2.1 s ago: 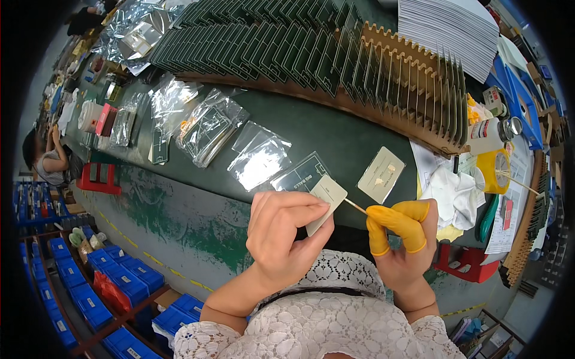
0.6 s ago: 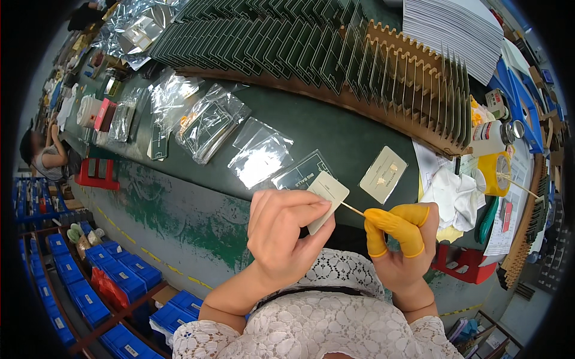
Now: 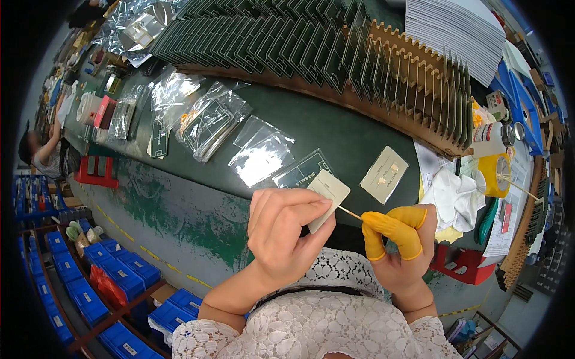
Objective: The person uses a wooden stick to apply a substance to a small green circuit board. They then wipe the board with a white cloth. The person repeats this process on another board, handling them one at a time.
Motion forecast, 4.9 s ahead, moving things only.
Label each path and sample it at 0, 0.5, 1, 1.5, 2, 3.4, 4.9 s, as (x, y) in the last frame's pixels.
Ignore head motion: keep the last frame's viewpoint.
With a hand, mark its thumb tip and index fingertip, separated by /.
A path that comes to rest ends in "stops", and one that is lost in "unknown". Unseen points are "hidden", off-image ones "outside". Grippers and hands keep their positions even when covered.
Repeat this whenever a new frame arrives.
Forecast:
right hand: (363, 231)/(370, 215) (363, 229)/(371, 215) (365, 227)/(373, 210) (363, 228)/(372, 214) (364, 229)/(371, 213) (361, 232)/(368, 218) (362, 239)/(369, 228)

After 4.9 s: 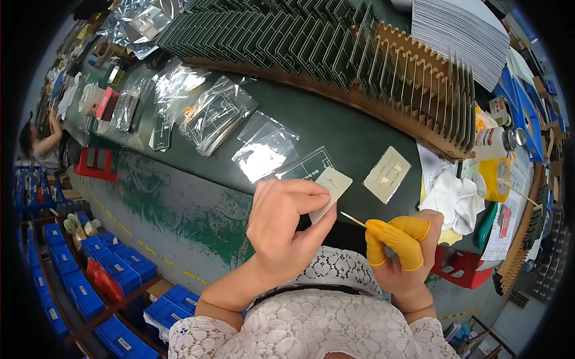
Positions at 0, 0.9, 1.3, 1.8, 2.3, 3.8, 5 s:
thin wooden stick: (354, 220) (348, 213) (349, 212) (354, 207) (345, 217) (396, 191) (348, 214)
right hand: (363, 237)/(372, 226) (359, 233)/(367, 218) (360, 231)/(368, 216) (363, 228)/(373, 212) (357, 234)/(366, 221) (401, 205)/(409, 194) (360, 234)/(368, 219)

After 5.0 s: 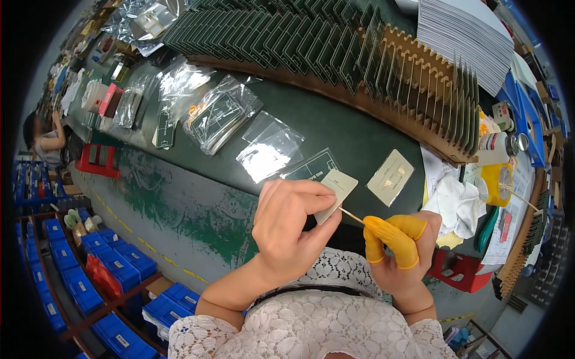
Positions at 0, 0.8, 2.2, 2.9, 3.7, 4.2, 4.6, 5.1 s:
thin wooden stick: (352, 215) (352, 221) (346, 221) (347, 218) (395, 194) (397, 192) (378, 216) (347, 222)
right hand: (363, 235)/(372, 221) (363, 235)/(371, 221) (358, 233)/(365, 222) (359, 232)/(366, 221) (401, 208)/(410, 197) (404, 208)/(411, 196) (384, 230)/(395, 220) (358, 241)/(366, 231)

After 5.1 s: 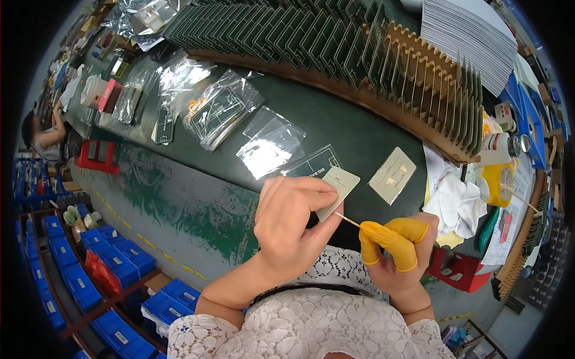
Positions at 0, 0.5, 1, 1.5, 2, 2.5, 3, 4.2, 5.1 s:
green card with pitch markings and pale metallic back: (337, 192) (337, 192) (337, 192) (337, 192) (337, 192) (336, 191) hidden (303, 191) (302, 196)
thin wooden stick: (349, 220) (348, 215) (351, 214) (356, 208) (345, 220) (347, 218) (347, 218) (401, 199) (401, 199)
white wiping cloth: (449, 201) (449, 201) (449, 201) (449, 201) (449, 201) (449, 201) (449, 201) (449, 201) (450, 213)
right hand: (359, 239)/(368, 230) (359, 235)/(368, 226) (361, 233)/(369, 221) (364, 229)/(372, 216) (357, 237)/(366, 227) (360, 232)/(367, 220) (361, 231)/(366, 220) (411, 216)/(428, 203) (461, 216)/(461, 211)

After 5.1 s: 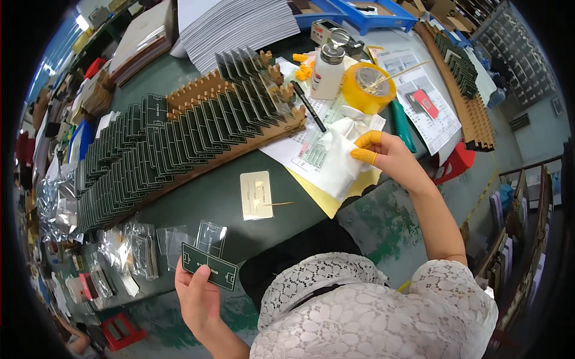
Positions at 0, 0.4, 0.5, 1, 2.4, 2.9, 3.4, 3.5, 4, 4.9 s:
green card with pitch markings and pale metallic back: (209, 267) (211, 260) (215, 252) (234, 243) (273, 257) (275, 259) (262, 257) (257, 258) (232, 258) (233, 256)
white wiping cloth: (341, 163) (392, 119) (397, 104) hidden (282, 185) (263, 207) (270, 200) (276, 194) (311, 169) (332, 120)
left hand: (202, 268)/(194, 248) (206, 261)/(198, 238) (207, 254)/(200, 230) (235, 245)/(222, 225) (278, 261)/(268, 239) (281, 258)/(271, 244) (268, 257)/(259, 241) (263, 257)/(254, 241) (232, 257)/(223, 234) (231, 256)/(219, 231)
right hand: (354, 154)/(352, 150) (414, 106)/(398, 96) (394, 79)/(385, 71) (357, 59)/(347, 48) (302, 201)/(280, 201) (292, 233)/(287, 234) (299, 226)/(294, 225) (304, 218)/(296, 217) (314, 154)/(306, 135) (351, 108)/(336, 101)

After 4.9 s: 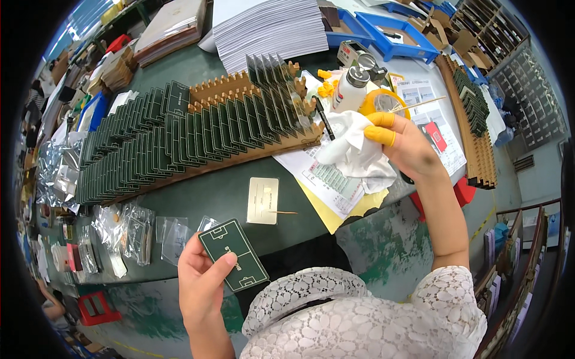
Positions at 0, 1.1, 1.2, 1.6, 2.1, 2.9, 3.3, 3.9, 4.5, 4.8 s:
green card with pitch markings and pale metallic back: (234, 256) (229, 256) (228, 257) (225, 255) (237, 257) (252, 250) (251, 252) (230, 243) (212, 231) (217, 230)
white wiping cloth: (348, 141) (345, 164) (347, 163) (361, 159) (337, 168) (292, 185) (277, 193) (291, 214) (321, 220) (313, 207)
left hand: (232, 255)/(223, 229) (227, 256)/(218, 232) (224, 256)/(215, 231) (223, 256)/(213, 231) (241, 255)/(229, 241) (257, 253)/(242, 240) (256, 254)/(241, 241) (231, 242)/(220, 227) (209, 229)/(200, 216) (213, 229)/(201, 217)
right hand: (368, 132)/(354, 123) (361, 177)/(362, 171) (364, 170)/(363, 164) (379, 135)/(379, 126) (378, 86)/(368, 72) (315, 219)/(293, 217) (291, 224)/(291, 223) (308, 246)/(295, 247) (322, 219)/(314, 197) (334, 204)/(328, 188)

